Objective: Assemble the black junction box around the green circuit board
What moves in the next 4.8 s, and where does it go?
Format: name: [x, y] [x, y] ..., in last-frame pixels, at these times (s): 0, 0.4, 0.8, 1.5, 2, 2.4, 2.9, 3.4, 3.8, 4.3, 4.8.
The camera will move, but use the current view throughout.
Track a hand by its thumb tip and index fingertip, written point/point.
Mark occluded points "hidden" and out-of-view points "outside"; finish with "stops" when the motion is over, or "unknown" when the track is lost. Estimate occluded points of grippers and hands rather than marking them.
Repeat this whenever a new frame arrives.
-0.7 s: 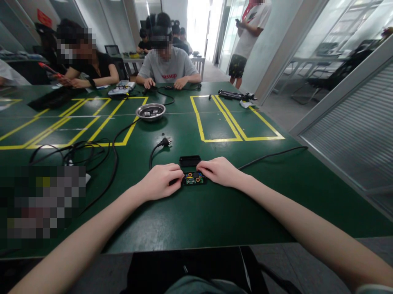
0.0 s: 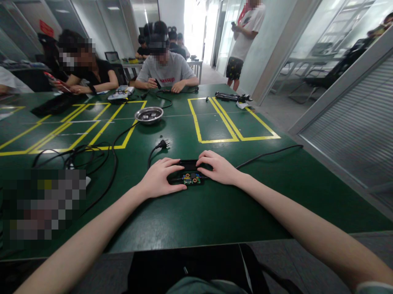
black junction box lid: [189, 164] [190, 167] [189, 166] [190, 167] [191, 172] [190, 175] [192, 176] [192, 175] [191, 176] [191, 177] [192, 180]
left hand: [185, 187]/[184, 169] [184, 188]/[184, 172] [184, 188]/[184, 171] [184, 187]/[184, 172] [183, 188]/[182, 166] [184, 187]/[184, 175] [184, 185]/[181, 178] [184, 185]/[182, 177] [182, 183]/[186, 174] [185, 185]/[186, 178] [188, 190]/[187, 183]
right hand: [198, 169]/[196, 169] [201, 171]/[199, 173] [200, 172]/[198, 171] [199, 173]/[192, 163] [198, 174]/[194, 171] [199, 184]/[195, 179] [203, 186]/[189, 174] [202, 182]/[192, 175] [202, 180]/[191, 174] [198, 184]/[194, 178] [196, 191]/[201, 182]

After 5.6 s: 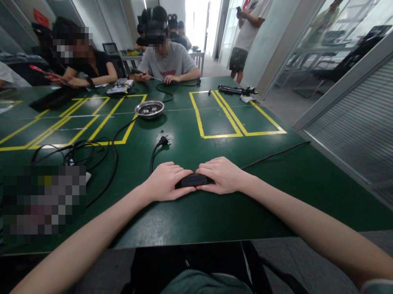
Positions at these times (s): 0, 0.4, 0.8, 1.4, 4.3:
green circuit board with black power cord: [194, 181] [193, 178] [191, 177] [189, 173] [265, 133]
black junction box lid: [194, 179] [191, 174] [189, 173] [187, 170] [269, 129]
black junction box base: [194, 185] [197, 181] [195, 180] [192, 175] [261, 136]
left hand: [195, 190]/[190, 179] [194, 180]/[183, 180] [193, 182]/[181, 177] [191, 176]/[185, 173] [186, 176]/[190, 169]
right hand: [195, 189]/[199, 179] [197, 182]/[189, 170] [198, 178]/[187, 169] [194, 183]/[183, 168] [279, 128]/[273, 128]

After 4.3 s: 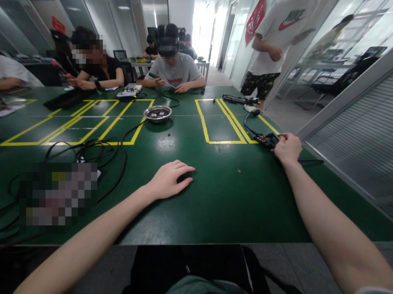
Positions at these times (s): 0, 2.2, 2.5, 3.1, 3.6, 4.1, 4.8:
green circuit board with black power cord: [268, 141] hidden [258, 142] [198, 187] [198, 187] [196, 178] [195, 175]
black junction box lid: [272, 138] hidden [260, 139] [197, 173] [195, 167] [196, 161] [196, 161]
black junction box base: [263, 144] hidden [246, 143] [203, 205] [205, 200] [200, 196] [200, 190]
left hand: [191, 179]/[195, 172] [191, 180]/[194, 177] [191, 180]/[194, 177] [192, 192]/[191, 187] [188, 187]/[190, 187] [186, 176]/[188, 174] [186, 174]/[188, 173]

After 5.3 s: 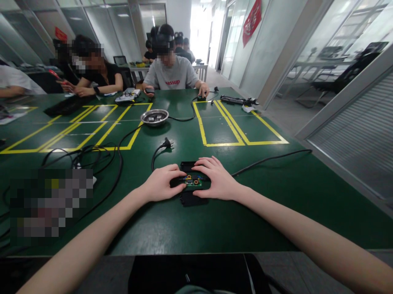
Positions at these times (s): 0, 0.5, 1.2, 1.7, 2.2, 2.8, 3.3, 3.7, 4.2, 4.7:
green circuit board with black power cord: [193, 181] [193, 179] [193, 178] [193, 177] [195, 179] [193, 185] [195, 190] [193, 183] [194, 173] [193, 175]
black junction box base: [193, 199] [193, 199] [193, 199] [193, 199] [193, 199] [193, 199] [195, 195] [194, 185] stops
left hand: [184, 184]/[186, 178] [186, 183]/[185, 177] [186, 182]/[185, 175] [180, 179]/[180, 177] [173, 172]/[162, 182] [173, 178]/[161, 183] [184, 201]/[183, 182] [185, 187]/[185, 175] stops
right hand: [194, 194]/[190, 172] [195, 193]/[193, 173] [196, 189]/[192, 169] [212, 178]/[211, 179] [213, 173]/[216, 179] [210, 179]/[216, 184] [205, 202]/[203, 183] [200, 190]/[198, 173] [206, 170]/[206, 171] [205, 174]/[205, 174]

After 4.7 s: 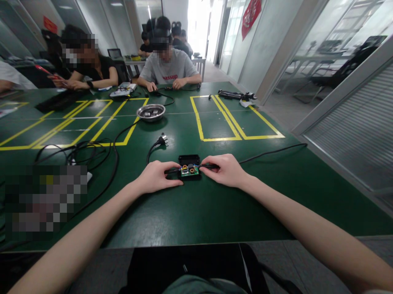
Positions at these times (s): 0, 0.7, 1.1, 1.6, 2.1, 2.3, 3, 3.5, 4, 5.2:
left hand: [182, 183]/[180, 170] [174, 176]/[174, 178] [173, 176]/[172, 178] [173, 176]/[173, 177] [175, 176]/[174, 180] [176, 176]/[173, 181] [183, 184]/[183, 170] [184, 185]/[186, 159] [183, 183]/[188, 160] [183, 184]/[188, 164]
right hand: [202, 169]/[201, 169] [202, 174]/[202, 173] [201, 174]/[201, 175] [204, 172]/[201, 174] [203, 175]/[203, 178] [203, 174]/[204, 178] [200, 166]/[194, 162] [200, 166]/[194, 161] [200, 168]/[194, 162] [202, 170]/[197, 167]

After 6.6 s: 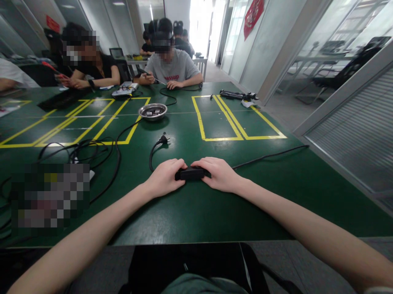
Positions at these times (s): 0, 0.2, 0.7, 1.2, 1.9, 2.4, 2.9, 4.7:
green circuit board with black power cord: [191, 175] [191, 175] [192, 176] [194, 179] [195, 176] [195, 172] [197, 166] [268, 138]
black junction box lid: [191, 171] [191, 172] [192, 173] [194, 177] [196, 171] [195, 170] [197, 164] [275, 132]
black junction box base: [192, 178] [192, 178] [193, 178] [194, 181] [195, 180] [194, 175] [197, 170] [264, 139]
left hand: [181, 179]/[184, 174] [182, 178]/[184, 174] [188, 180]/[184, 177] [194, 186]/[186, 180] [195, 185]/[192, 168] [193, 179]/[192, 170] [186, 167]/[190, 158] [185, 176]/[192, 166]
right hand: [202, 175]/[191, 169] [203, 175]/[191, 169] [198, 180]/[192, 173] [195, 185]/[195, 177] [199, 183]/[197, 172] [196, 178]/[198, 172] [203, 170]/[190, 157] [281, 134]/[280, 136]

